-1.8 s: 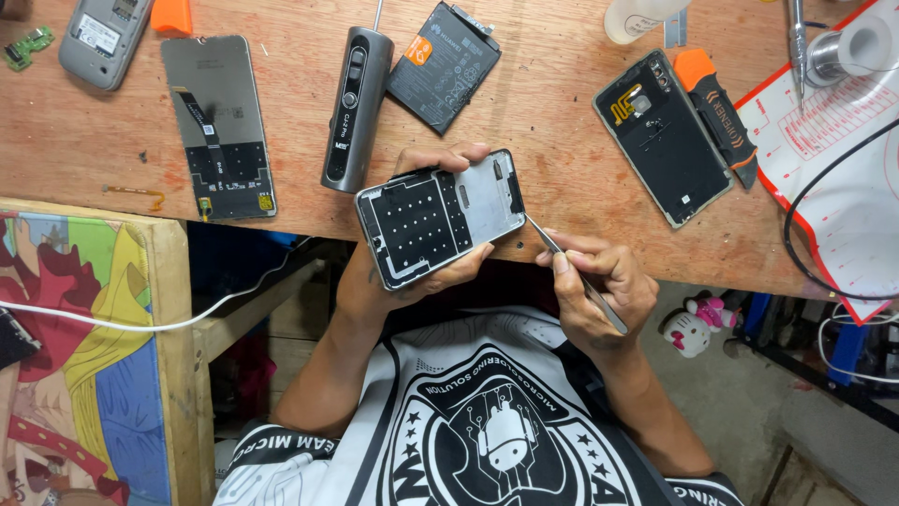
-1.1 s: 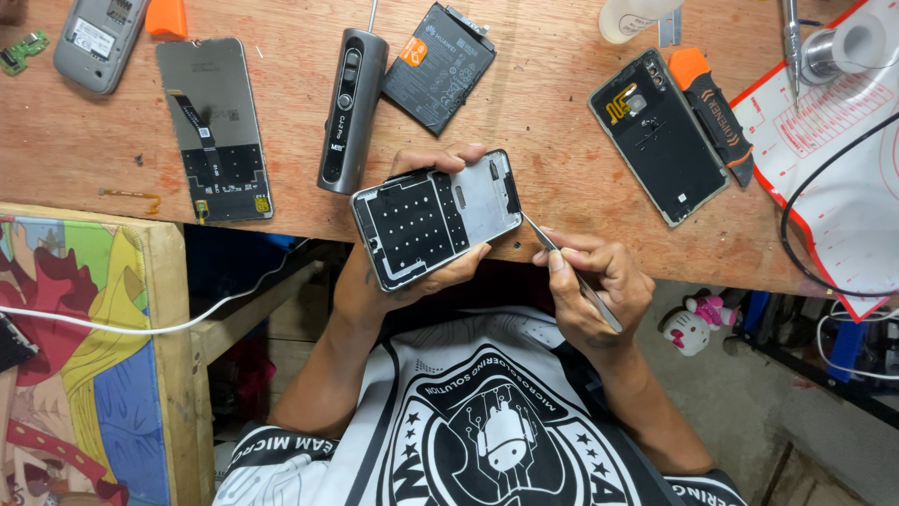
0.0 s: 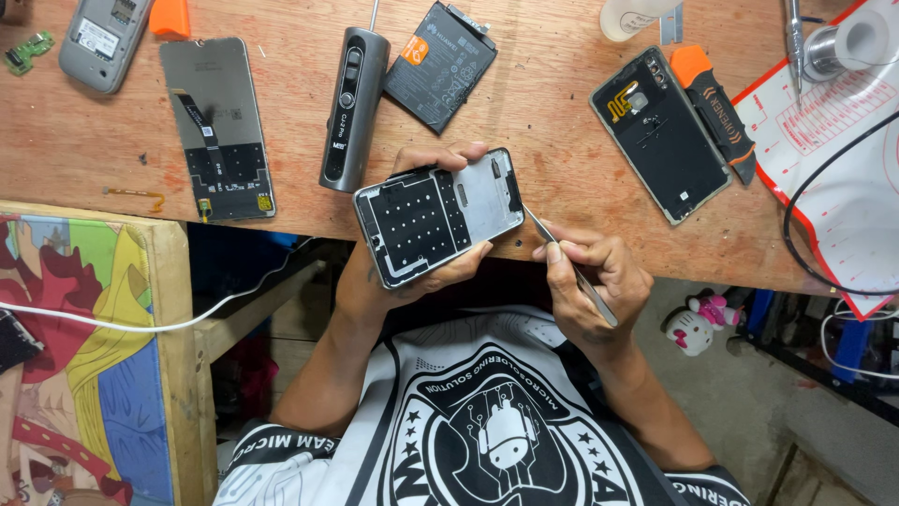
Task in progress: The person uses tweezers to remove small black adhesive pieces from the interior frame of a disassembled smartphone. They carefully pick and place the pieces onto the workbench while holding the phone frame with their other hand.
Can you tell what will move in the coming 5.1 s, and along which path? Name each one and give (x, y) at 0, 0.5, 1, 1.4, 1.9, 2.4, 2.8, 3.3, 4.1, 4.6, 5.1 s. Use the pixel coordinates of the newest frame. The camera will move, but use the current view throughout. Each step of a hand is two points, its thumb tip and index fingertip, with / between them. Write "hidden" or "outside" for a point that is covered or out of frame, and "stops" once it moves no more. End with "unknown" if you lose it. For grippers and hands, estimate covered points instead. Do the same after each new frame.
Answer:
black and silver smartphone frame: (440, 218) (438, 219) (431, 218) (435, 273) (435, 256) (433, 248) (435, 268) stops
metal tweezers: (570, 267) (572, 269) (596, 227) (590, 233) (632, 220) (577, 273) (546, 271) (538, 270) (538, 269) (534, 269) (531, 264)
left hand: (488, 247)/(465, 166) (487, 246)/(464, 167) (486, 247)/(459, 163) (499, 314)/(456, 232) (493, 295)/(454, 210) (500, 263)/(440, 193) (494, 267)/(423, 229) stops
right hand: (554, 242)/(568, 253) (554, 245)/(569, 254) (580, 258)/(570, 222) (551, 257)/(556, 219) (650, 220)/(609, 181) (549, 248)/(578, 258) (523, 246)/(548, 265) (514, 243)/(538, 260) (516, 245)/(536, 259) (512, 246)/(531, 260) (507, 248)/(523, 256)

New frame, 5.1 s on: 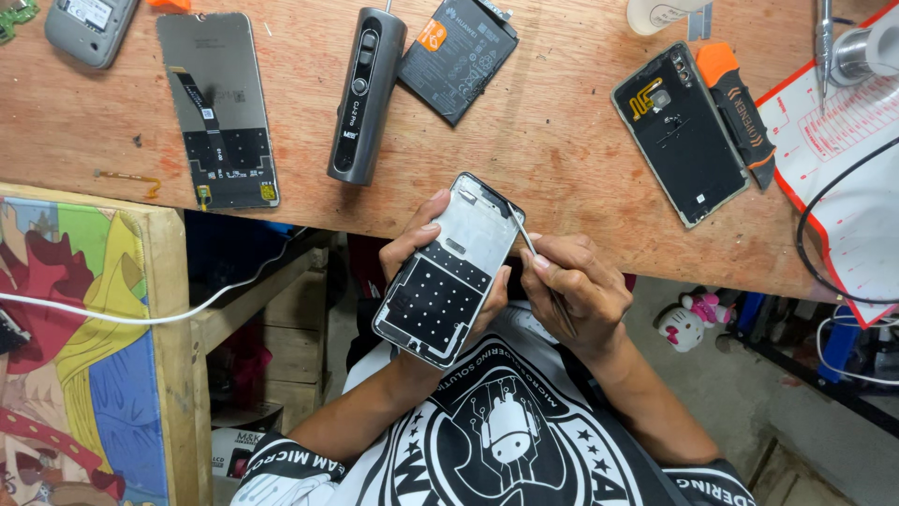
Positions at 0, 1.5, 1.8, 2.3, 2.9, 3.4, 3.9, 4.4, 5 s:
black and silver smartphone frame: (448, 270) (442, 273) (442, 272) (442, 273) (456, 316) (462, 328) (449, 301) (478, 281) (459, 298)
metal tweezers: (544, 270) (527, 250) (528, 251) (565, 224) (604, 228) (614, 223) (627, 236) (681, 304) (616, 244)
left hand: (508, 273)/(441, 229) (506, 275)/(436, 232) (506, 278)/(437, 233) (501, 272)/(434, 231) (521, 337)/(462, 273) (527, 352)/(473, 285) (499, 357)/(481, 254) (527, 322)/(493, 233) (531, 338)/(484, 234)
right hand: (519, 253)/(536, 262) (504, 233)/(526, 243) (504, 235)/(527, 244) (542, 208)/(562, 209) (544, 250)/(566, 224) (568, 232)/(588, 214) (628, 223)/(592, 203) (644, 269)/(627, 261) (568, 274)/(585, 233)

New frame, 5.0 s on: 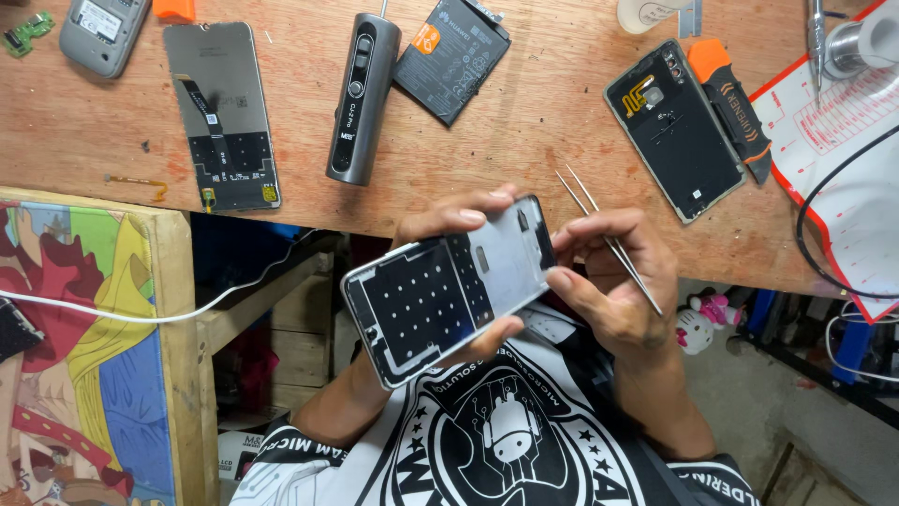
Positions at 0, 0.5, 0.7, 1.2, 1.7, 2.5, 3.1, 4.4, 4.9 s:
black and silver smartphone frame: (452, 290) (433, 246) (434, 250) (421, 238) (420, 235) (412, 219) (411, 215) (432, 265) (436, 268)
metal tweezers: (610, 239) (588, 259) (586, 276) (566, 278) (559, 264) (572, 261) (571, 265) (548, 280) (543, 274)
left hand: (523, 329)/(475, 226) (496, 263)/(444, 167) (490, 263)/(453, 177) (474, 257)/(449, 176) (466, 256)/(450, 187) (460, 245)/(440, 169) (460, 241)/(429, 169) (494, 251)/(420, 220) (498, 255)/(428, 225)
right hand: (563, 269)/(580, 229) (569, 251)/(566, 227) (562, 261)/(588, 244) (535, 266)/(574, 268) (534, 256)/(563, 262) (552, 255)/(570, 259) (549, 254)/(567, 258) (528, 259)/(552, 265) (523, 249)/(547, 265)

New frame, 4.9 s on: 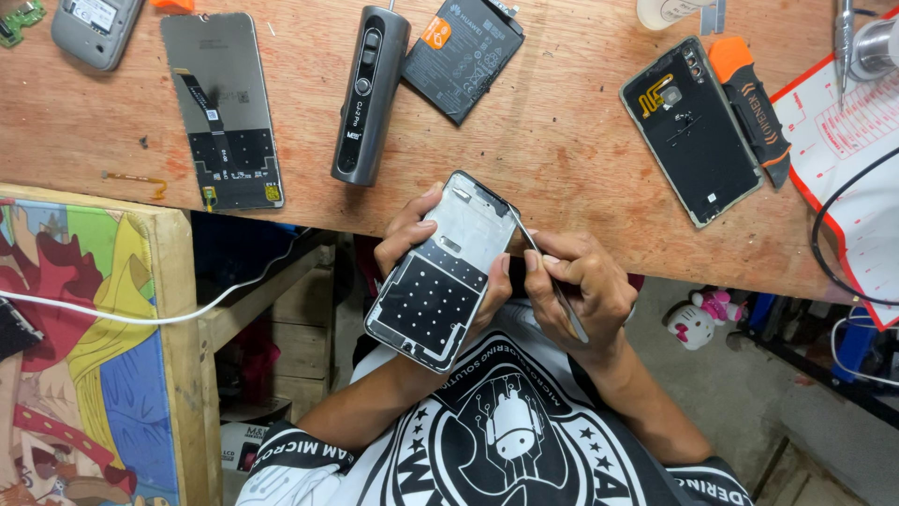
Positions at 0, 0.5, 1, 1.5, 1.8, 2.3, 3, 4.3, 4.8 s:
black and silver smartphone frame: (441, 271) (439, 268) (438, 267) (437, 268) (437, 268) (438, 267) (436, 270) (435, 270) (397, 222)
metal tweezers: (551, 277) (539, 262) (526, 248) (545, 268) (524, 245) (541, 246) (557, 280) (559, 263) (568, 270)
left hand: (504, 258)/(433, 228) (502, 255)/(428, 226) (500, 253)/(428, 225) (500, 254)/(426, 226) (500, 254)/(426, 226) (501, 254)/(430, 227) (498, 255)/(427, 228) (497, 257)/(425, 221) (443, 236)/(409, 159)
right hand: (530, 250)/(555, 268) (517, 245)/(545, 261) (502, 228)/(527, 243) (525, 247)/(549, 265) (502, 227)/(521, 237) (513, 225)/(534, 238) (532, 261)/(555, 273) (530, 250)/(551, 252) (543, 256)/(547, 248)

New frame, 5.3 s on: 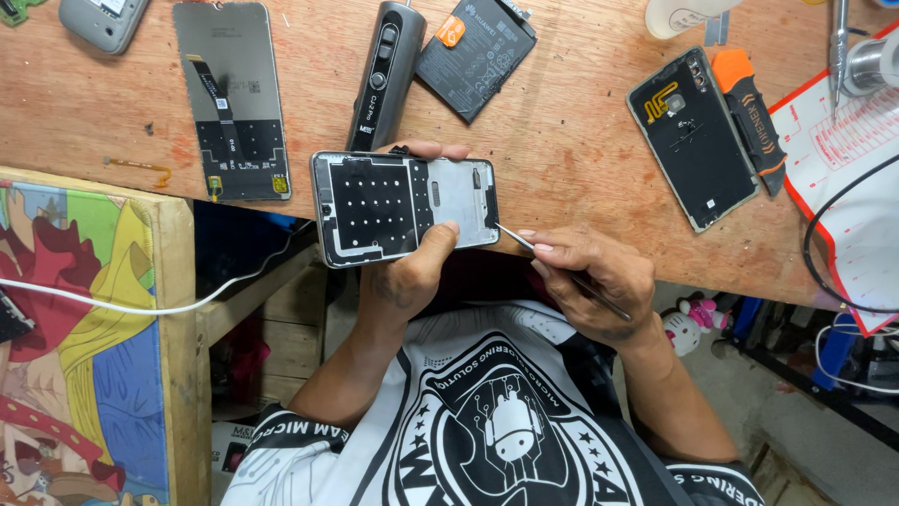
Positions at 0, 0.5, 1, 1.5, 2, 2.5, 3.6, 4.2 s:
black and silver smartphone frame: (405, 208) (403, 207) (402, 207) (402, 207) (404, 214) (431, 262) stops
metal tweezers: (563, 271) (553, 256) (564, 271) (556, 263) (554, 266) (547, 279) stops
left hand: (443, 228)/(429, 157) (442, 230)/(426, 156) (439, 231)/(425, 157) (441, 230)/(422, 155) (441, 235)/(425, 160) (473, 245)/(427, 202) (475, 246)/(428, 211) (479, 247)/(431, 210)
right hand: (536, 258)/(542, 250) (530, 241)/(533, 231) (541, 253)/(546, 245) (533, 247)/(538, 238) (531, 248)/(536, 243) (529, 259)/(532, 246) (514, 243)/(514, 230) (519, 248)/(516, 229)

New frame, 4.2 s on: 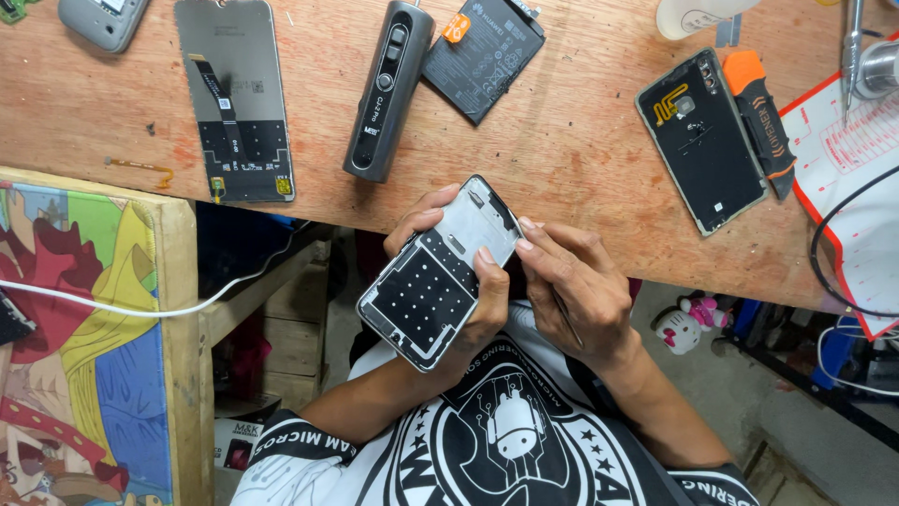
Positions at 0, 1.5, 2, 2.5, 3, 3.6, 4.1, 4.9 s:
black and silver smartphone frame: (440, 273) (466, 316) (468, 317) (480, 328) (466, 317) (460, 320) (476, 335) (495, 345)
metal tweezers: (551, 287) (615, 227) (629, 232) (621, 219) (619, 234) (619, 242) (605, 237) (607, 250)
left hand: (484, 253)/(436, 217) (514, 304)/(485, 254) (513, 301)/(487, 252) (526, 303)/(504, 269) (514, 300)/(485, 259) (510, 304)/(468, 269) (526, 309)/(474, 295) (545, 315)/(488, 315)
right hand: (525, 254)/(522, 236) (557, 239)/(588, 229) (573, 255)/(600, 232) (567, 251)/(604, 221) (572, 280)/(602, 236) (570, 279)/(602, 238) (572, 268)/(598, 232) (592, 268)/(605, 238)

